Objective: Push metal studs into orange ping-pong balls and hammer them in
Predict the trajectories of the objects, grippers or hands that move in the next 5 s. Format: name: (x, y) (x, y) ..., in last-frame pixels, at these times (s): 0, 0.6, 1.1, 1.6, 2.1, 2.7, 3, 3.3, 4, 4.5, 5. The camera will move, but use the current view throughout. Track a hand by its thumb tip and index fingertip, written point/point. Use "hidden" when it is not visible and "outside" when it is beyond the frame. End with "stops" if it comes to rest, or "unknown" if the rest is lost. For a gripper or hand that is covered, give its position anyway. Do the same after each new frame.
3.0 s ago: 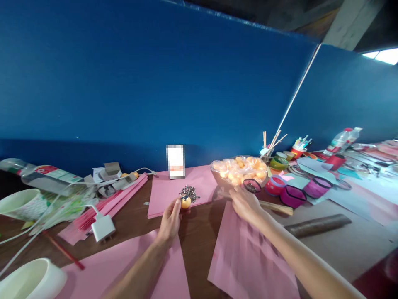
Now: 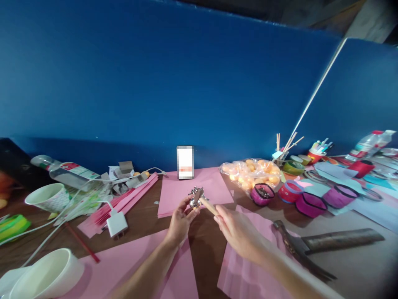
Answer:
small hammer with light wooden handle: (221, 216) (221, 219) (224, 216) (222, 217) (224, 216) (224, 217) (224, 217) (225, 217) (225, 218) (230, 206) (239, 208)
left hand: (199, 208)/(195, 197) (200, 210)/(195, 197) (200, 211)/(196, 198) (199, 207)/(195, 198) (198, 207)/(196, 204) (198, 207)/(194, 206) (198, 206)/(193, 206) (198, 207)/(193, 207) (197, 206)/(198, 202) (188, 200)/(193, 199) (188, 199)/(192, 198)
right hand: (221, 216)/(220, 222) (222, 217)/(221, 223) (222, 217)/(222, 223) (222, 217)/(223, 224) (223, 216)/(224, 224) (222, 217)/(224, 226) (222, 217)/(224, 227) (223, 218)/(226, 227) (223, 217)/(226, 226) (227, 205)/(225, 205) (234, 199)/(230, 195)

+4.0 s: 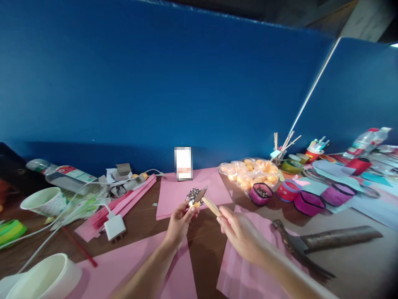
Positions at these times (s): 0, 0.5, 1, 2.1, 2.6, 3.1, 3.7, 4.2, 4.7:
orange ping-pong ball with metal studs: (195, 205) (188, 200) (188, 199) (186, 200) (188, 199) (194, 195) (196, 197) (179, 249) (177, 252)
small hammer with light wooden handle: (223, 218) (229, 207) (238, 208) (249, 217) stops
left hand: (196, 206)/(196, 203) (187, 200)/(191, 200) (186, 200)/(191, 199) (188, 203)/(188, 199) (186, 202)/(188, 199) (179, 198)/(185, 194) (153, 186)/(164, 182) (76, 181)/(105, 168) (63, 214)/(88, 206)
right hand: (222, 217)/(224, 226) (226, 205)/(223, 205) (233, 199)/(229, 195) (190, 196)/(186, 190) (189, 205)/(188, 193) (193, 201)/(195, 189) (195, 200)/(196, 192) (180, 251)/(174, 250) (180, 251)/(175, 251)

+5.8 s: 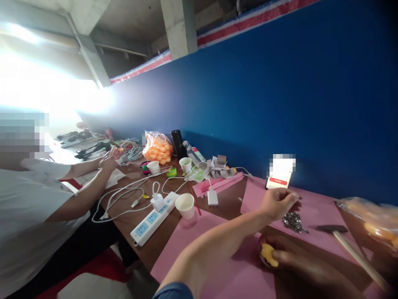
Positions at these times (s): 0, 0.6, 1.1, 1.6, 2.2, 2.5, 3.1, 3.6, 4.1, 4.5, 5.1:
orange ping-pong ball with metal studs: (269, 255) (268, 254) (268, 253) (270, 252) (287, 230) (304, 209) (296, 211) (294, 208) (295, 211) (296, 212) (293, 212)
left hand: (302, 192)/(301, 199) (279, 194)/(281, 200) (279, 185)/(283, 192) (277, 195)/(282, 201) (276, 198)/(282, 205) (280, 202)/(288, 206) (293, 212)/(295, 203) (293, 210)/(296, 202) (253, 157)/(273, 158) (286, 211)/(280, 201) (300, 219)/(295, 209)

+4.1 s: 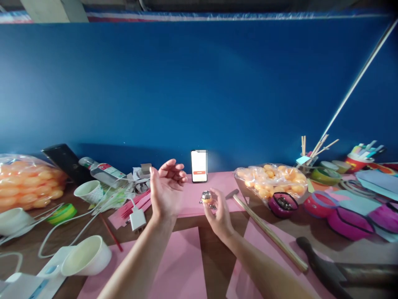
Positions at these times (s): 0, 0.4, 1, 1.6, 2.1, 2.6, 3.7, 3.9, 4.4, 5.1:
left hand: (153, 167)/(175, 162) (199, 202)/(197, 194) (208, 205)/(206, 197) (206, 205)/(206, 198) (206, 204)/(205, 196) (205, 205)/(205, 196) (206, 197)/(206, 191) (201, 195)/(204, 190) (202, 196)/(204, 190) (201, 198)/(203, 193)
right hand: (208, 203)/(210, 190) (208, 203)/(210, 193) (208, 206)/(211, 191) (206, 206)/(205, 196) (206, 206)/(206, 195) (206, 207)/(205, 197) (208, 201)/(206, 192) stops

